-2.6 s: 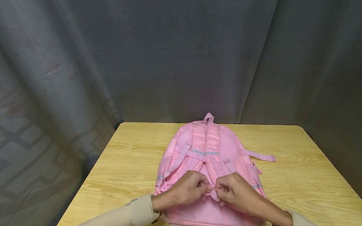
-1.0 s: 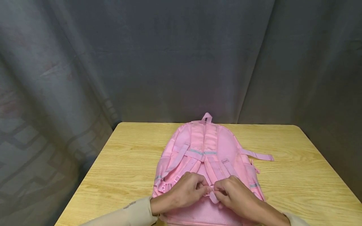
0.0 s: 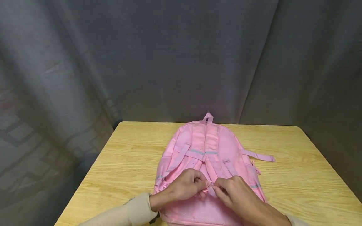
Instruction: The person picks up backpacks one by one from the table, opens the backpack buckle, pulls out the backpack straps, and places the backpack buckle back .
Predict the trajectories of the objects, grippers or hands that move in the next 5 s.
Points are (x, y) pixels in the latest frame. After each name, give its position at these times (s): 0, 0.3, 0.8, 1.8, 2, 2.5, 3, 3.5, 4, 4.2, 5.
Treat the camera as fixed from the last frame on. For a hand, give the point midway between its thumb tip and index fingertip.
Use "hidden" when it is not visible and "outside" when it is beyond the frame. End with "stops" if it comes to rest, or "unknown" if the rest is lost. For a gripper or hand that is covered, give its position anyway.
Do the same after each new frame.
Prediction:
pink backpack chest strap with buckle: (211, 187) (212, 190) (212, 190) (210, 186) (209, 185) (209, 184) (210, 187) (210, 187) (211, 187) (211, 187) (206, 180)
left hand: (211, 189) (213, 191) (212, 194) (211, 186) (210, 186) (210, 186) (210, 188) (210, 188) (210, 188) (210, 188) (201, 180)
right hand: (218, 194) (216, 195) (220, 197) (219, 193) (217, 191) (215, 182) (214, 186) (213, 188) (216, 188) (218, 188) (224, 186)

